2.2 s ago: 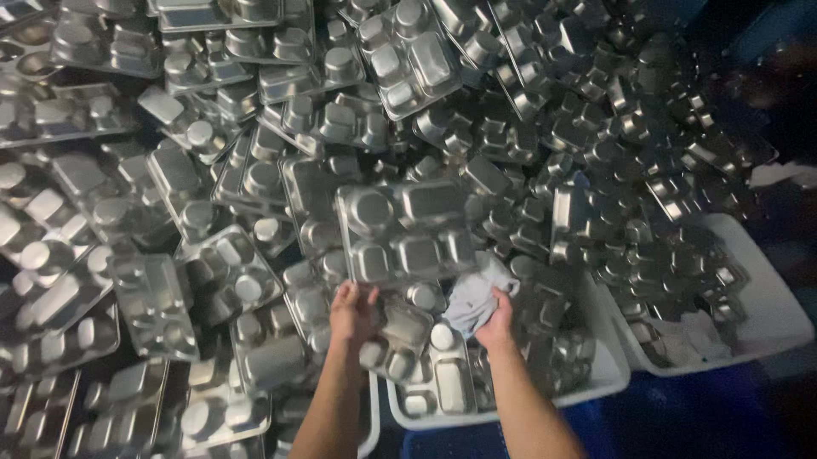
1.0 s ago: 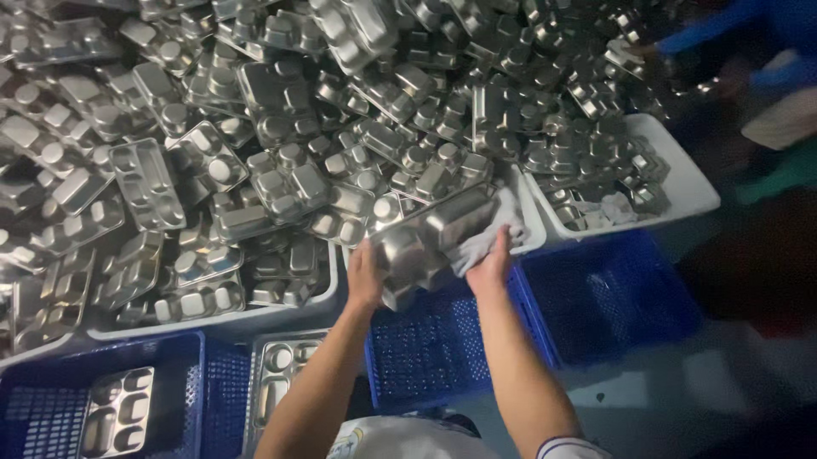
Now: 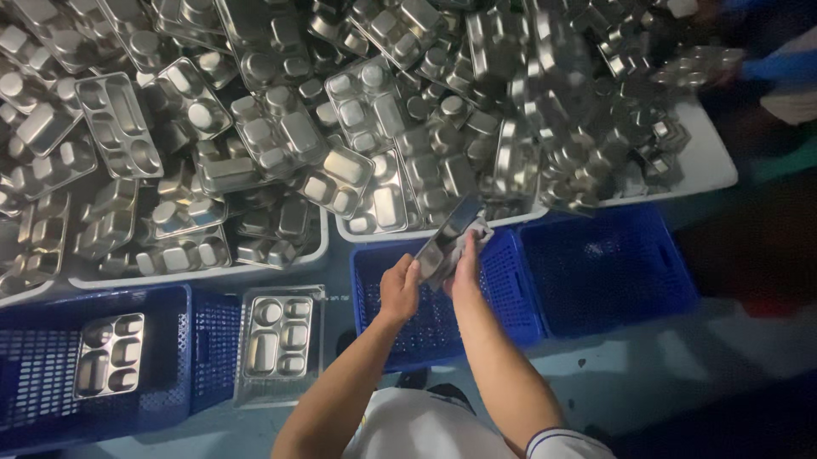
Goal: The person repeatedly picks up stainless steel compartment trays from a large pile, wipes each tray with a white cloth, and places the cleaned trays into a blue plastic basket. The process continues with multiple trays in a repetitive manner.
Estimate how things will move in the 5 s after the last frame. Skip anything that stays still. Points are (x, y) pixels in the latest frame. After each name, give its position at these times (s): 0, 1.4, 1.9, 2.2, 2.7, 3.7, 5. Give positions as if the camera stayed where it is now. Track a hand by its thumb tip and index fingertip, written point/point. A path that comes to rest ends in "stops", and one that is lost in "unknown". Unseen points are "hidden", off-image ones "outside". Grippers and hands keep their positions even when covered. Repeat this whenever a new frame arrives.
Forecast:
white cloth: (472, 240) (484, 238) (371, 318) (368, 321) (347, 415) (466, 343) (500, 263)
steel compartment tray: (444, 240) (381, 261) (317, 365) (294, 356) (292, 368) (282, 313) (282, 313)
steel compartment tray: hidden hidden (456, 295) (456, 295) (456, 295) (456, 295) (435, 311)
left hand: (416, 262)/(414, 274) (299, 290)/(305, 256) (228, 324)/(236, 299) (242, 401)/(259, 384) (256, 406)/(265, 399) (420, 351)/(406, 344) (383, 339)/(390, 332)
right hand: (474, 232)/(448, 230) (491, 236)/(481, 228) (357, 327)/(352, 325) (343, 333)/(357, 319) (341, 390)/(356, 378) (471, 353)/(475, 351) (502, 282)/(499, 279)

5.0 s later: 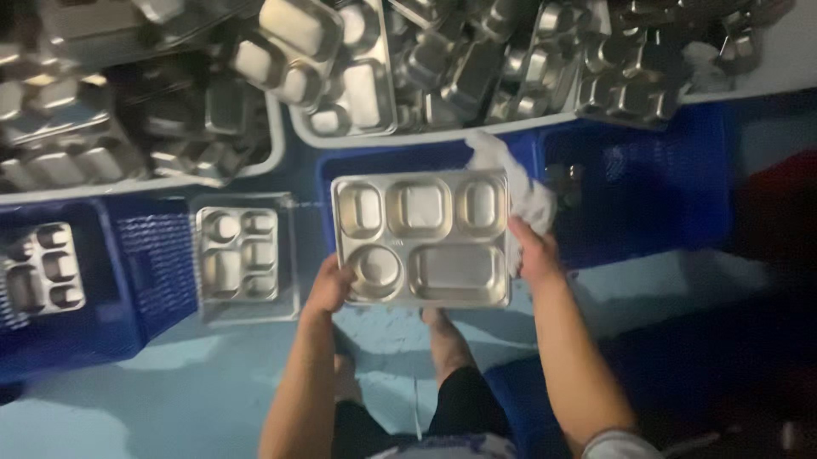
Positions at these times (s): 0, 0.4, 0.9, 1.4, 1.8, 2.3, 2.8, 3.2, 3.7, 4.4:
white cloth: (521, 194) (461, 199) (427, 226) (374, 304) (379, 275) (411, 342) (549, 185) (452, 208) (469, 219) (554, 215)
steel compartment tray: (421, 238) (352, 241) (334, 288) (324, 278) (320, 258) (316, 239) (320, 245) (337, 216) (365, 248) (413, 222)
left hand: (353, 272)/(363, 261) (253, 286)/(278, 252) (221, 335)/(229, 284) (190, 377)/(193, 300) (188, 412)/(180, 305) (191, 353)/(194, 285) (237, 340)/(210, 280) (238, 320)/(247, 276) (214, 309)/(249, 266) (271, 339)/(180, 312)
right hand: (519, 223)/(514, 212) (445, 226)/(468, 198) (356, 304)/(378, 254) (322, 366)/(331, 319) (340, 305)/(365, 262) (409, 350)/(398, 307) (558, 166)/(593, 136) (456, 194)/(455, 179) (449, 193)/(448, 182) (516, 213)/(480, 180)

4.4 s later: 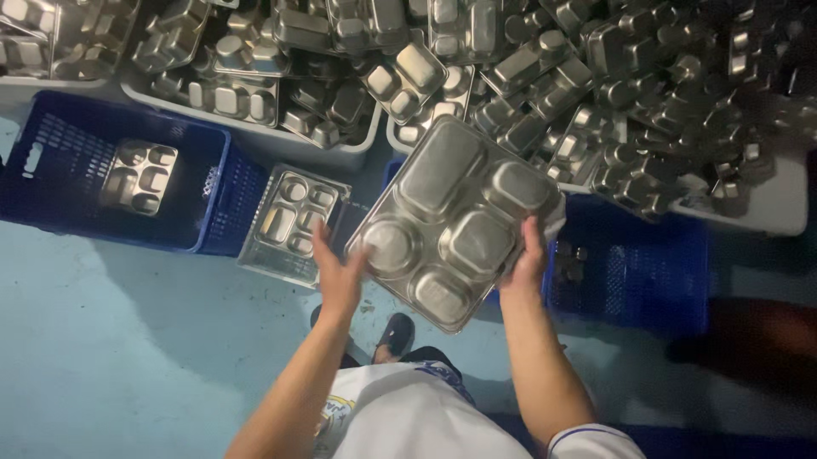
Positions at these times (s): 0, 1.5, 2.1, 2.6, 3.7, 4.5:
white cloth: (551, 227) (376, 255) (328, 317) (330, 268) (324, 202) (330, 272)
steel compartment tray: (456, 223) (284, 234) (305, 250) (325, 211) (281, 177) (268, 176)
left hand: (372, 240)/(321, 211) (172, 206)/(195, 195) (268, 271)/(273, 257) (312, 279)/(296, 235) (228, 213)/(257, 215) (260, 223)/(277, 228)
right hand: (530, 218)/(510, 199) (369, 222)/(350, 216) (339, 285)/(348, 280) (329, 245)/(334, 241) (297, 259)/(292, 211) (331, 267)/(339, 262)

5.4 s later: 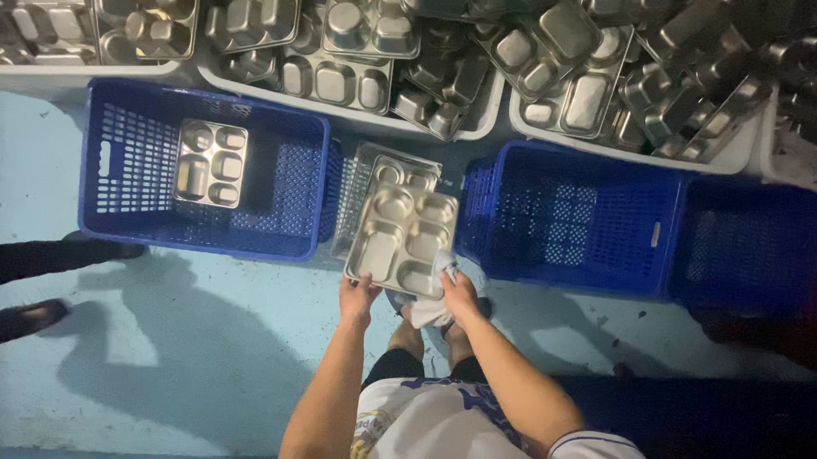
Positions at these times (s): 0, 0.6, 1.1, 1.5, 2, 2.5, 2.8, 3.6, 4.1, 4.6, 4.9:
white cloth: (440, 293) (465, 258) (546, 238) (515, 235) (523, 264) (545, 229) (582, 182) (563, 110) (564, 117) (650, 161) (704, 157)
steel compartment tray: (403, 238) (435, 201) stops
steel compartment tray: hidden hidden hidden hidden hidden outside outside outside outside (749, 69) (739, 157)
left hand: (370, 274)/(365, 264) (450, 292)/(437, 253) (498, 253)/(504, 254) (475, 260)/(482, 246) (467, 279)/(465, 266) (558, 234)/(555, 220) (596, 198)/(601, 181) outside outside (681, 135)/(706, 83) (699, 150)/(695, 117)
right hand: (442, 272)/(450, 269) (478, 258)/(468, 252) (585, 225)/(596, 214) (612, 239)/(610, 221) (583, 280)/(571, 243) (569, 220)/(544, 228) (608, 183)/(578, 176) (604, 114)/(585, 107) (594, 134)/(584, 124) (693, 140)/(686, 122) (687, 157)/(723, 119)

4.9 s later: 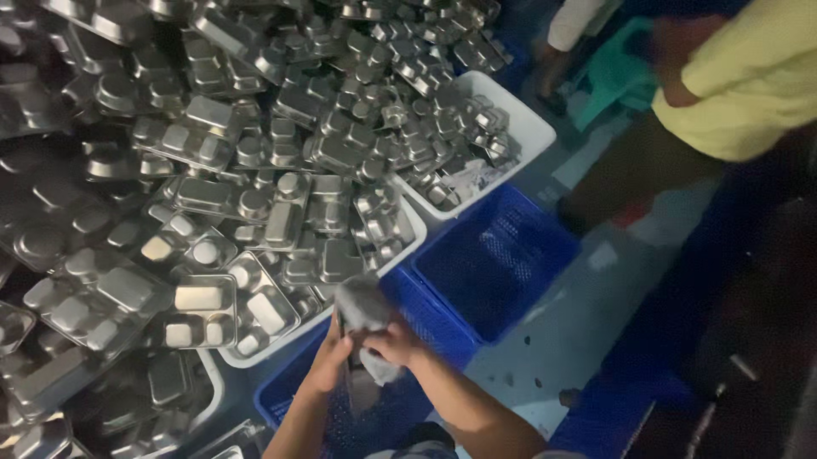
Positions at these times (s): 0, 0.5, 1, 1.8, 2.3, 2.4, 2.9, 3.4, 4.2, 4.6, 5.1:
white cloth: (368, 325) outside (426, 414) (430, 276) (395, 368) (392, 372) (446, 326) (457, 390) (442, 317) (429, 323) (380, 343)
steel compartment tray: (350, 347) (346, 364) (335, 429) (382, 454) outside outside (349, 457) outside (374, 355) (376, 395) (387, 409)
left hand: (348, 340)/(350, 298) (294, 386)/(336, 340) (277, 453)/(309, 397) outside/(367, 415) outside outside outside outside (350, 448)/(278, 404) outside/(327, 402) outside/(332, 408)
right hand: (354, 341)/(355, 296) outside (445, 432)/(429, 403) (443, 297)/(409, 290) (378, 408)/(349, 327) (382, 422)/(352, 350) (441, 298)/(412, 276) (445, 299)/(392, 315) (443, 336)/(444, 312) (433, 352)/(433, 333) (375, 396)/(352, 368)

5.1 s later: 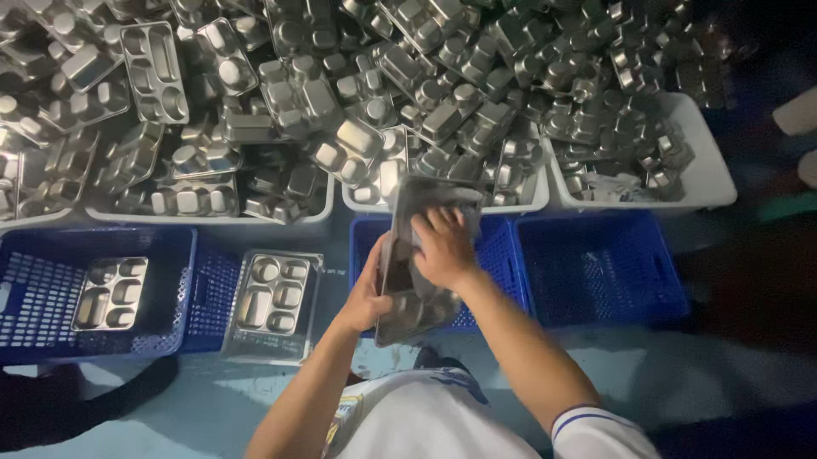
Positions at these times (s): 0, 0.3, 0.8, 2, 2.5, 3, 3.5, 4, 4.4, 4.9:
white cloth: (447, 219) (423, 252) (436, 292) (391, 292) (340, 369) (358, 369) (367, 349) (379, 286) (386, 257) (373, 210)
steel compartment tray: (425, 261) (420, 243) (412, 226) (301, 303) (281, 299) (295, 330) (275, 292) (275, 292) (275, 292) hidden
left hand: (395, 306)/(394, 235) (392, 290)/(387, 223) (393, 271)/(370, 216) (248, 334)/(257, 326) (242, 347)/(259, 336) (276, 371)/(276, 369) (306, 359)/(289, 360) (363, 270)/(365, 269) (395, 237)/(400, 240) (325, 158)/(320, 158)
right hand: (421, 251)/(421, 221) (410, 286)/(401, 264) (443, 258)/(436, 257) (366, 278)/(364, 266) (320, 338)/(328, 331) (341, 341)/(350, 332) (364, 333)/(362, 324) (411, 268)/(414, 266) (398, 256)/(394, 254) (388, 206)/(381, 208)

